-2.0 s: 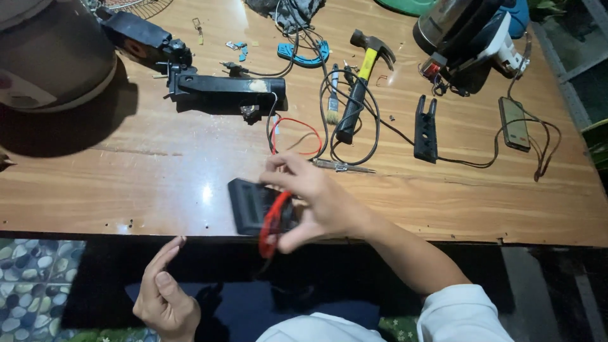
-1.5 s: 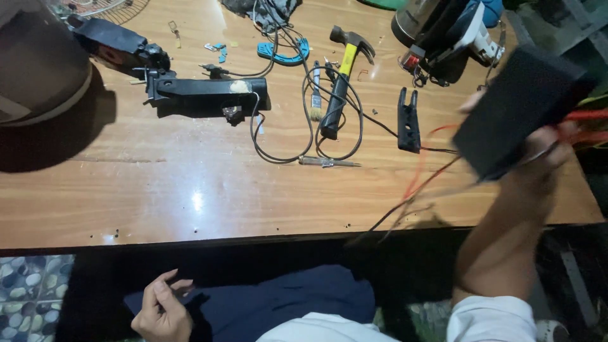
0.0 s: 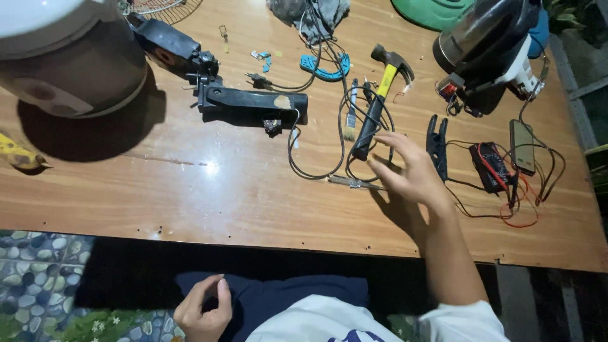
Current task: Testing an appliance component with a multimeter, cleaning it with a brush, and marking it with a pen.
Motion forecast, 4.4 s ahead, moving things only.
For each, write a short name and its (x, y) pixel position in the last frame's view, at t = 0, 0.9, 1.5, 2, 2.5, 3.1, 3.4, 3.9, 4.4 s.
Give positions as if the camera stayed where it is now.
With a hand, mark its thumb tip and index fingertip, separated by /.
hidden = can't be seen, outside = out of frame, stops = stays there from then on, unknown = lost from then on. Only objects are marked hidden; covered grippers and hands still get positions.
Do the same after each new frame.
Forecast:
small paintbrush: (351, 110) (367, 88) (368, 109) (284, 86) (293, 91) (265, 129) (288, 94) (271, 118) (273, 116)
long black appliance housing with power cord: (253, 103) (253, 103) (253, 103) (253, 103) (252, 90) (243, 135) (255, 152) (261, 158) (257, 157)
left hand: (218, 278)/(220, 278) (197, 237)/(211, 241) (207, 236)/(218, 239) (199, 215)/(218, 217) (189, 152)/(216, 148) (224, 120)/(251, 116) (230, 142)/(258, 143) (227, 145)/(260, 149) (224, 138)/(260, 145)
right hand: (371, 163)/(375, 137) (369, 103)/(377, 88) (381, 108)/(382, 113) (292, 118)/(291, 88) (295, 104)/(290, 108) (281, 139)/(286, 143) (285, 110)/(270, 112) (256, 126)/(267, 132) (264, 120)/(262, 126)

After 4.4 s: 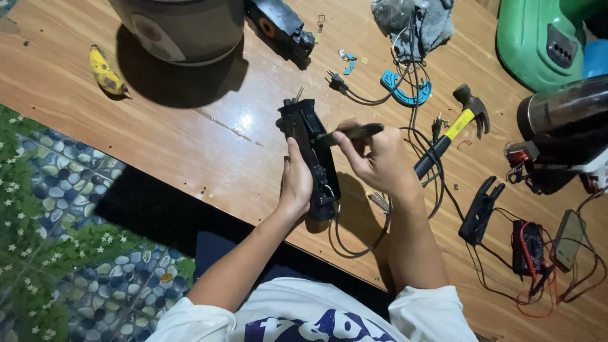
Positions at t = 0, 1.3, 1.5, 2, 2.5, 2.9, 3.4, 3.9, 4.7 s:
small paintbrush: (349, 134) (341, 188) (344, 180) (358, 186) (349, 157) (345, 166) (343, 154) (333, 157) (363, 145)
long black appliance housing with power cord: (312, 160) (305, 152) (304, 153) (301, 153) (303, 154) (302, 154) (303, 156) (303, 157) (316, 161)
left hand: (293, 135)/(317, 149) (292, 125)/(297, 127) (293, 125)/(299, 126) (281, 133)/(290, 129) (289, 135)/(308, 127) (289, 133)/(302, 124) (286, 131)/(305, 129) (289, 129)/(320, 140) (310, 131)/(326, 145)
right hand: (338, 134)/(334, 139) (326, 195)/(319, 196) (329, 186)/(325, 188) (339, 185)/(341, 196) (336, 162)/(337, 156) (334, 169)/(331, 165) (331, 151)/(329, 150) (319, 152)/(318, 156) (356, 121)/(351, 147)

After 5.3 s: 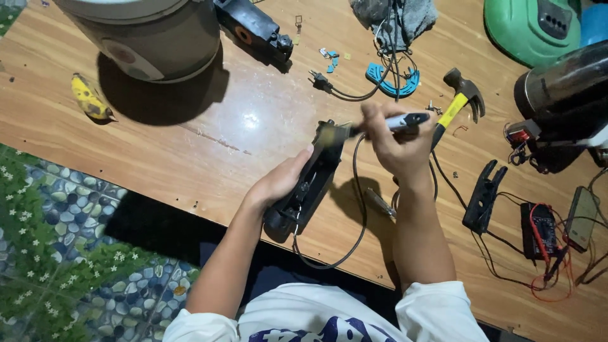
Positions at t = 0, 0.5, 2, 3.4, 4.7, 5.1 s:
small paintbrush: (372, 127) (369, 120) (348, 143) (366, 127) (364, 142) (362, 133)
left hand: (326, 147)/(331, 174) (325, 146)/(328, 170) (326, 144)/(334, 168) (314, 141)/(320, 161) (319, 142)/(326, 162) (307, 147)/(320, 164)
right hand: (365, 106)/(368, 138) (357, 101)/(357, 118) (326, 133)/(340, 149) (350, 110)/(357, 134) (346, 129)/(363, 153) (349, 118)/(361, 141)

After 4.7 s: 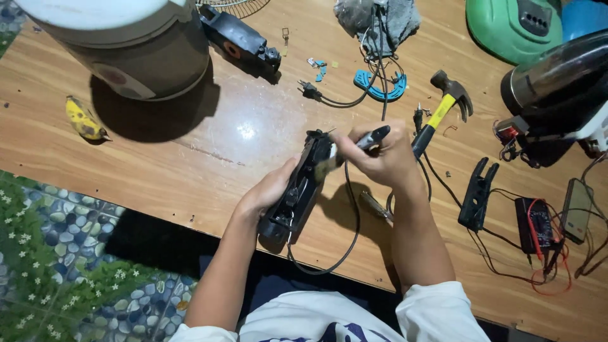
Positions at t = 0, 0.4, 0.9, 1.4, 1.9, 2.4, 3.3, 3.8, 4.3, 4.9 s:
small paintbrush: (352, 151) (350, 142) (341, 144) (339, 145) (341, 135) (337, 147) (340, 138) (343, 125) (336, 145) (338, 140)
left hand: (309, 153)/(319, 171) (299, 158)/(313, 173) (289, 148)/(311, 179) (293, 155)/(313, 170) (293, 152)/(313, 172) (291, 151)/(314, 171) (288, 150)/(308, 169) (295, 149)/(311, 163) (283, 151)/(298, 157) (292, 156)/(313, 174)
right hand: (334, 140)/(352, 162) (336, 128)/(349, 150) (330, 128)/(339, 148) (328, 131)/(335, 152) (332, 127)/(330, 133) (338, 144)/(327, 138) (330, 132)/(334, 140) (335, 121)/(336, 120) (327, 141)/(332, 147) (328, 136)/(333, 143)

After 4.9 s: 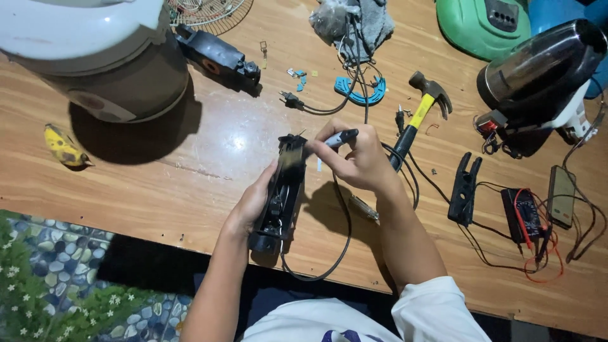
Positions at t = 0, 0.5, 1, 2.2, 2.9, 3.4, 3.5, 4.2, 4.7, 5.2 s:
small paintbrush: (319, 147) (318, 141) (312, 163) (320, 151) (321, 151) (314, 146) (324, 135) (322, 146) (313, 151) (314, 152)
right hand: (309, 144)/(314, 150) (307, 136)/(311, 140) (301, 160)/(308, 163) (315, 145)/(319, 152) (315, 147)/(318, 152) (303, 143)/(307, 146) (314, 132)/(314, 138) (313, 142)/(316, 146) (307, 145)/(310, 152) (307, 146)/(312, 148)

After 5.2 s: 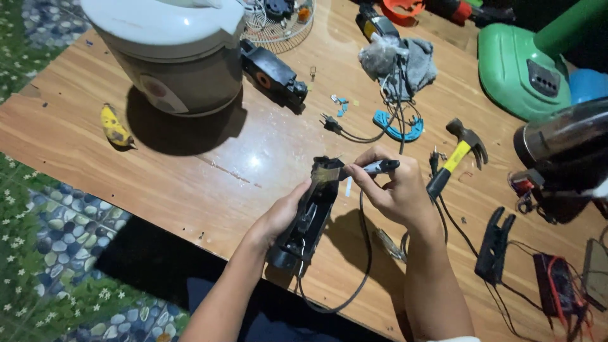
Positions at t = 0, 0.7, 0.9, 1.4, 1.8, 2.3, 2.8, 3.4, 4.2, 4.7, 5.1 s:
small paintbrush: (355, 171) (359, 168) (364, 169) (361, 166) (364, 168) (354, 173) (362, 168) (363, 164) (363, 172) (366, 160) (372, 174)
right hand: (350, 164)/(353, 167) (353, 163)/(357, 167) (358, 162)/(361, 166) (355, 161)/(358, 164) (355, 162)/(358, 167) (345, 168)/(350, 173) (354, 163)/(356, 168) (355, 162)/(357, 165) (356, 168)/(358, 174) (359, 154)/(362, 159) (365, 172)/(365, 176)

